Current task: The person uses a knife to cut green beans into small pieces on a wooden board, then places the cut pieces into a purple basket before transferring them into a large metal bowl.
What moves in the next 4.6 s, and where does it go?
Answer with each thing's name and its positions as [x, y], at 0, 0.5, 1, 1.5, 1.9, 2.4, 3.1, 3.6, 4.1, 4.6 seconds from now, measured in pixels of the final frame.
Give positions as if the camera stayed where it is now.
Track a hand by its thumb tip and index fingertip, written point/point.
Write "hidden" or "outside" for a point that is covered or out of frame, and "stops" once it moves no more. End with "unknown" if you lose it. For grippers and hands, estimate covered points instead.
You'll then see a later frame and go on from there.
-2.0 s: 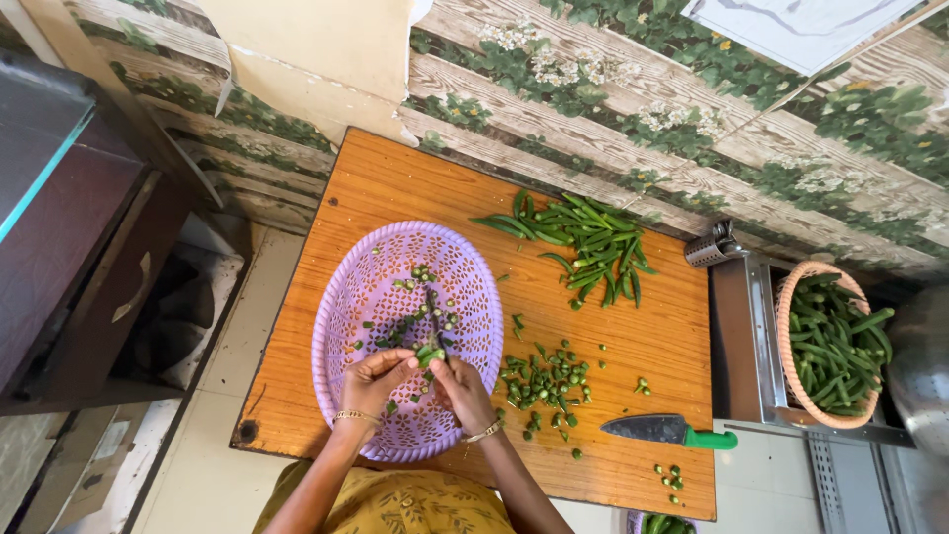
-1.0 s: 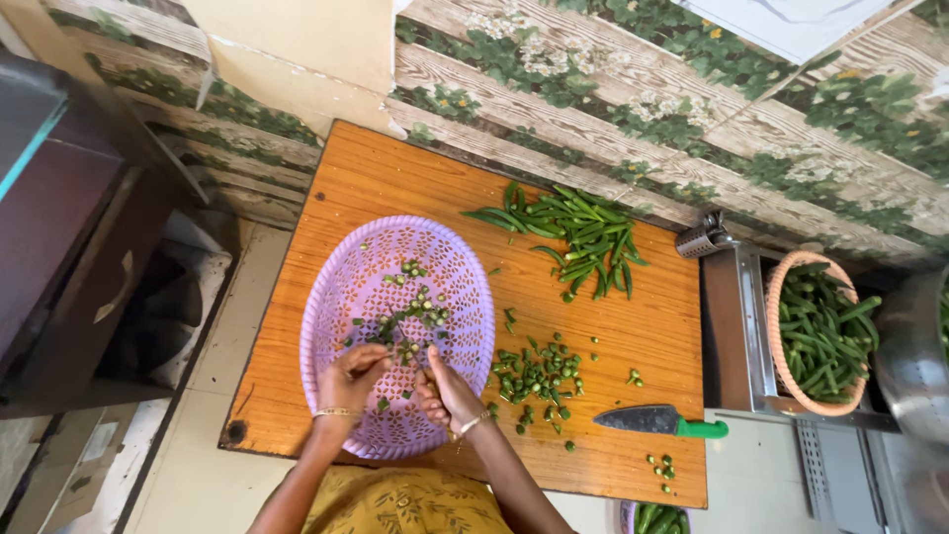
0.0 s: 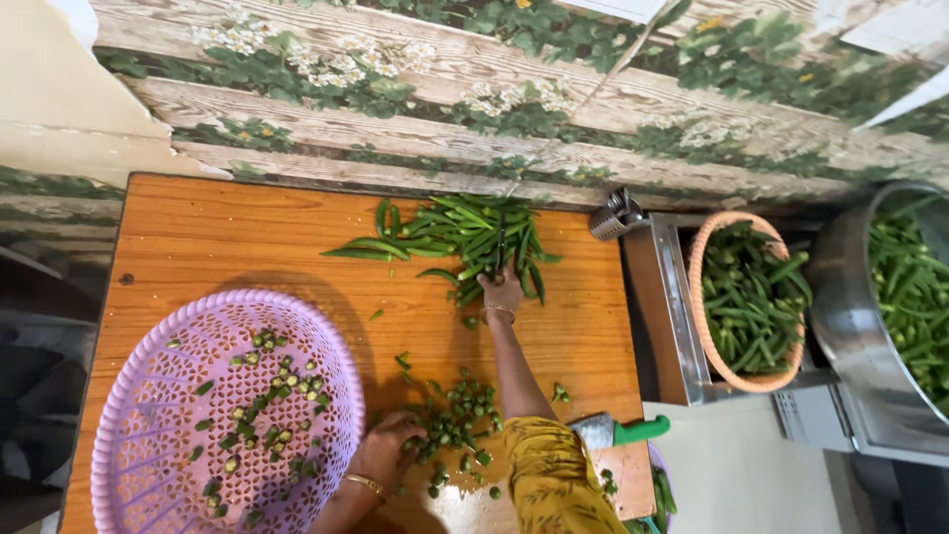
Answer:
small thin-bladed knife: [500, 249] [542, 336] [472, 425] [430, 437] [442, 446] [339, 423] [253, 441] [237, 463] [250, 470] [397, 381]
small bunch of okra pods: hidden [479, 325] [443, 419] [409, 465] [429, 446] [319, 473] [236, 489] [247, 489] [225, 498] hidden
left hand: [412, 447]/[422, 434] [440, 419]/[444, 393] [423, 447]/[424, 422] [390, 480]/[398, 451] [415, 441]/[422, 426] [292, 488]/[300, 465] [211, 506]/[231, 480] [222, 503]/[234, 482] [218, 506]/[221, 484] [353, 502]/[363, 485]
right hand: [482, 273]/[495, 277] [511, 338]/[516, 335] [440, 456]/[445, 455] [426, 476]/[431, 497] [456, 446]/[438, 489] [331, 487]/[331, 458] [255, 499]/[262, 500] [245, 513]/[258, 498] [246, 495]/[279, 508] [383, 419]/[405, 429]

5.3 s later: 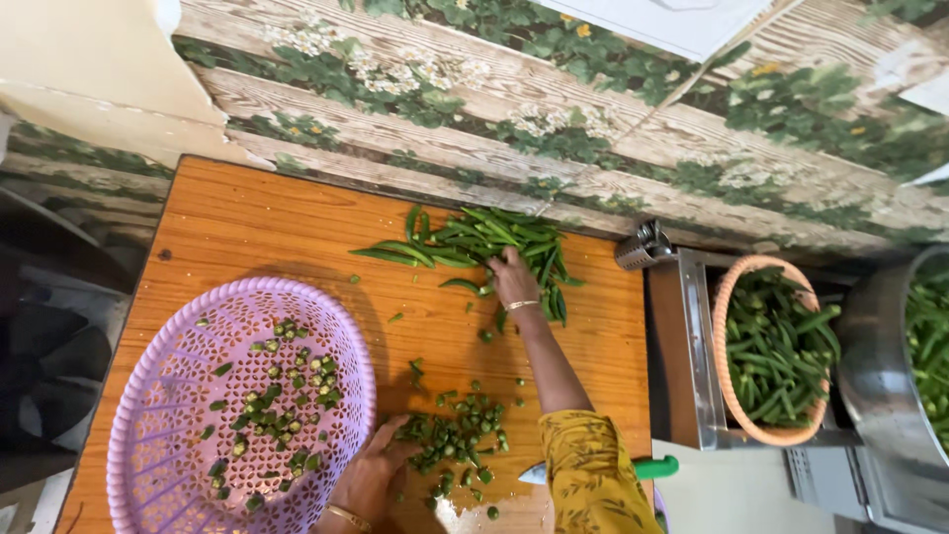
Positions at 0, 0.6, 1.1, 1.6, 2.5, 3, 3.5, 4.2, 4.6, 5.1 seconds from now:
small thin-bladed knife: [463, 362] [516, 345] [456, 446] [347, 417] [260, 449] [232, 460] [322, 473] [565, 303] [574, 283] [496, 404]
green okra pod: hidden [471, 388] [443, 444] [330, 459] [254, 481] hidden hidden hidden hidden hidden
pair of okra pods: hidden hidden hidden hidden hidden hidden hidden hidden [556, 302] [462, 419]
left hand: [394, 472]/[421, 444] [458, 421]/[454, 381] [429, 459]/[434, 435] [314, 475]/[317, 455] [241, 499]/[247, 474] [243, 497]/[248, 479] [290, 501]/[286, 474] [416, 485]/[421, 481] [406, 479]/[419, 468] [445, 447]/[448, 412]
right hand: [501, 275]/[494, 258] [483, 392]/[483, 378] [478, 445]/[455, 482] [341, 465]/[348, 479] [276, 476]/[289, 511] [248, 486]/[244, 506] [332, 455]/[318, 517] [540, 324]/[547, 323] [552, 305]/[569, 296] [457, 437]/[466, 430]

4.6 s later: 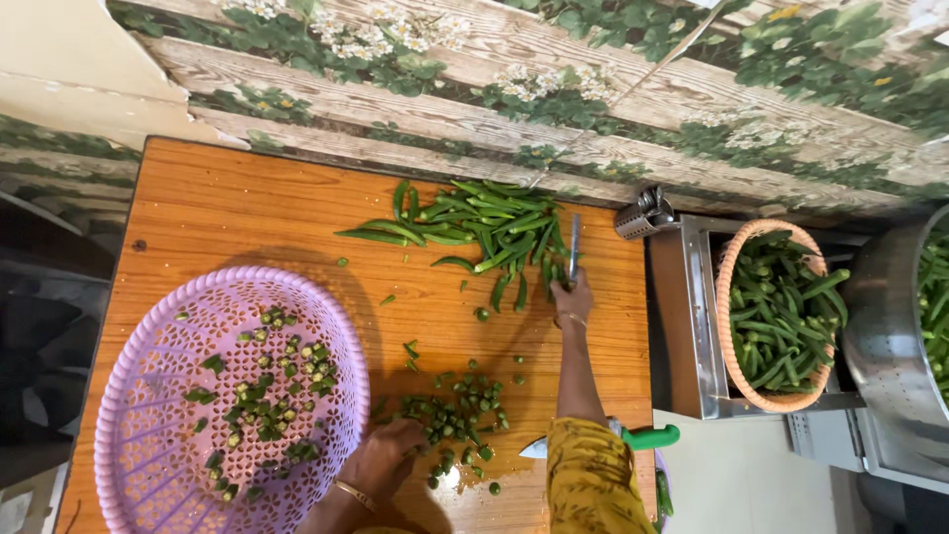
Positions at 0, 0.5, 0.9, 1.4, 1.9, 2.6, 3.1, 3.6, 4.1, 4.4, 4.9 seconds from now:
small thin-bladed knife: [574, 255] [492, 383] [461, 412] [446, 417] [454, 429] [383, 406] [286, 405] [264, 417] [256, 419] [260, 429] [275, 412]
pair of okra pods: [556, 276] [458, 398] [413, 459] [408, 449] [434, 441] [373, 441] [254, 456] [268, 451] [260, 448] [256, 457] hidden
left hand: [406, 457]/[418, 446] [440, 427]/[444, 391] [396, 456]/[411, 428] [384, 456]/[393, 432] [415, 443]/[421, 429] [348, 442]/[359, 428] [236, 469]/[249, 446] [241, 468]/[252, 448] [239, 468]/[247, 452] [245, 476]/[247, 459] [235, 475]/[224, 452]
right hand: [552, 278]/[569, 269] [453, 417]/[462, 409] [429, 450]/[430, 435] [403, 464]/[414, 445] [442, 460]/[433, 472] [370, 459]/[380, 449] [292, 450]/[305, 470] [271, 466]/[286, 484] [269, 466]/[281, 487] [268, 468]/[288, 486] [285, 451]/[307, 467]

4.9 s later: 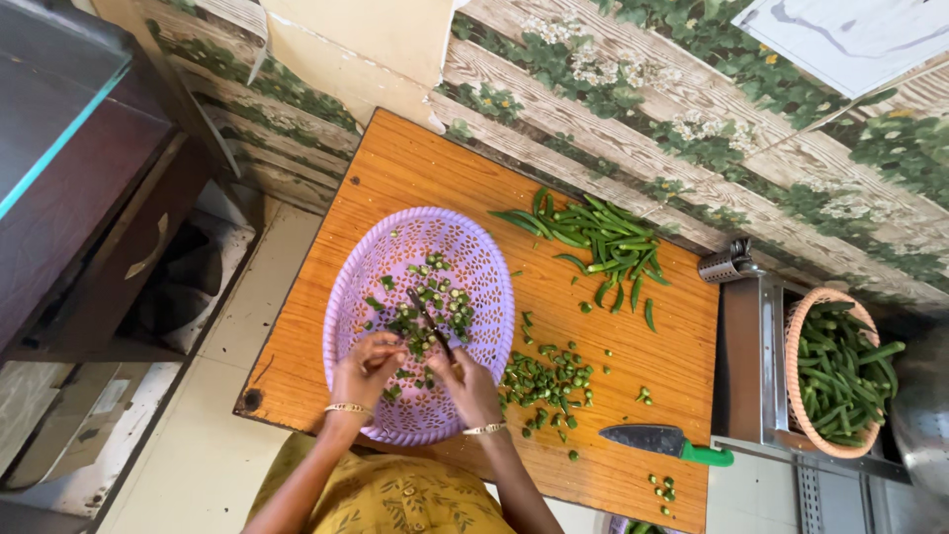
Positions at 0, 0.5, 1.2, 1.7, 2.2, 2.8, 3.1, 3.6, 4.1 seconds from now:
small thin-bladed knife: [434, 326] [581, 335] [635, 356] [684, 375] [590, 379] [565, 383] [559, 389] [470, 341] [425, 333]
pair of okra pods: hidden hidden hidden [624, 356] [531, 370] [542, 385] [542, 382] [470, 365] [424, 361]
left hand: [402, 362]/[398, 342] [506, 419]/[524, 409] [521, 391]/[534, 374] [592, 359]/[596, 366] [529, 382]/[522, 361] [517, 389]/[546, 376] [515, 379]/[538, 369] [471, 383]/[473, 357] [423, 380]/[422, 338]
right hand: [440, 357]/[443, 381] [558, 354]/[570, 362] [625, 269]/[633, 267] [621, 363]/[637, 355] [564, 401]/[572, 402] [556, 398]/[544, 410] [572, 395]/[555, 424] [478, 369]/[477, 385] [429, 369]/[427, 379]

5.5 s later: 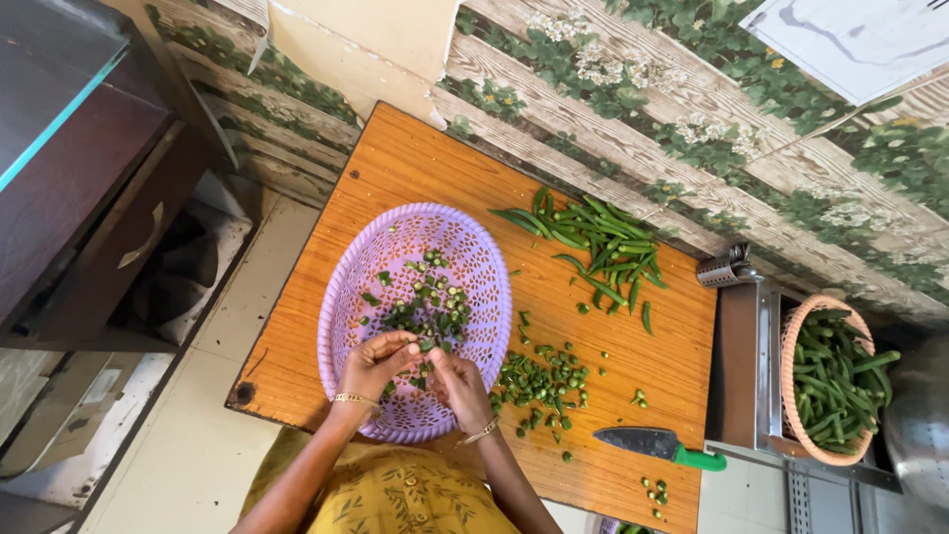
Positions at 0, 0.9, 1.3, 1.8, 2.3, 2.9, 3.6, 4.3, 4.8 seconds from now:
small thin-bladed knife: [433, 329] [494, 331] [526, 360] [530, 371] [540, 400] [557, 398] [449, 317] [448, 304] [459, 316]
purple plastic basket: [415, 322] [419, 311] [429, 283] [426, 293] stops
short okra pod: hidden hidden [384, 407] [398, 433] [469, 452] [536, 393] [448, 341] [441, 337] [434, 334]
left hand: [414, 352]/[418, 337] [431, 383]/[436, 340] [379, 406]/[401, 376] [374, 433]/[402, 420] [457, 453]/[474, 436] [524, 400]/[531, 385] [430, 350]/[433, 335] [431, 347]/[435, 333] [423, 341]/[425, 329]
right hand: [440, 354]/[445, 387] [471, 357]/[479, 352] [511, 381]/[512, 386] [524, 393]/[512, 400] [543, 421]/[529, 430] [561, 406]/[540, 426] [461, 344]/[451, 363] [458, 338]/[457, 371] [468, 331]/[462, 370]

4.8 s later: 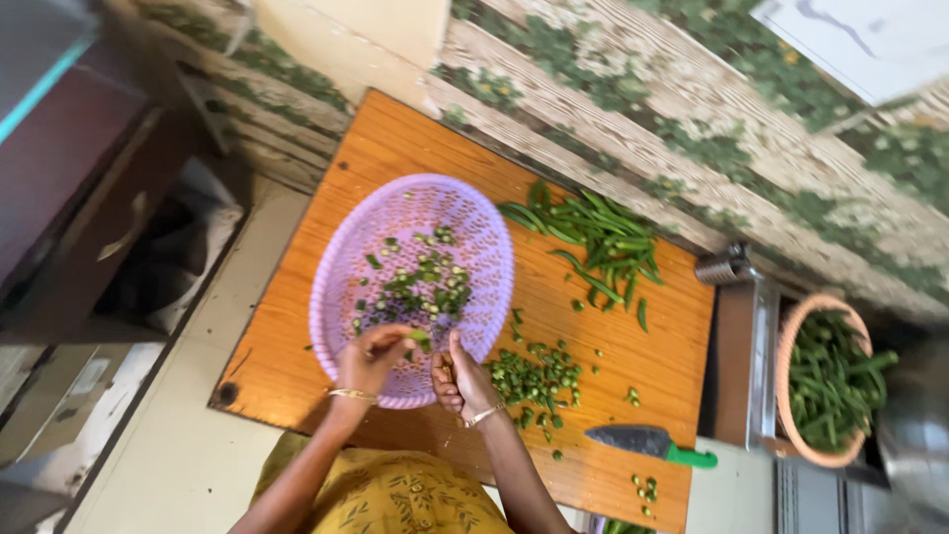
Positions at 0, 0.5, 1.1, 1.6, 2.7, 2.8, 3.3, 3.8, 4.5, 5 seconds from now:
small thin-bladed knife: [446, 319] [627, 311] [600, 348] [552, 382] [446, 327] [435, 324] [442, 325] [430, 331] [421, 330] [541, 350]
long okra pod: [601, 286] [601, 286] [548, 375] [525, 403] [417, 356] [419, 358] [415, 355] [417, 359] [416, 359] hidden
left hand: [410, 345]/[411, 332] [512, 372]/[520, 358] [534, 382]/[540, 360] [513, 410]/[514, 392] [387, 373]/[390, 355] [388, 372]/[391, 356] [392, 371]/[395, 357] [398, 372]/[402, 360] [403, 374]/[405, 357] [482, 419]/[485, 408]
right hand: [456, 335]/[450, 374] [613, 336]/[620, 329] [567, 379]/[566, 369] [561, 405]/[538, 423] [442, 360]/[438, 377] [436, 361]/[433, 377] [438, 362]/[432, 382] [436, 363]/[439, 396] [423, 368]/[420, 390] [565, 362]/[534, 388]

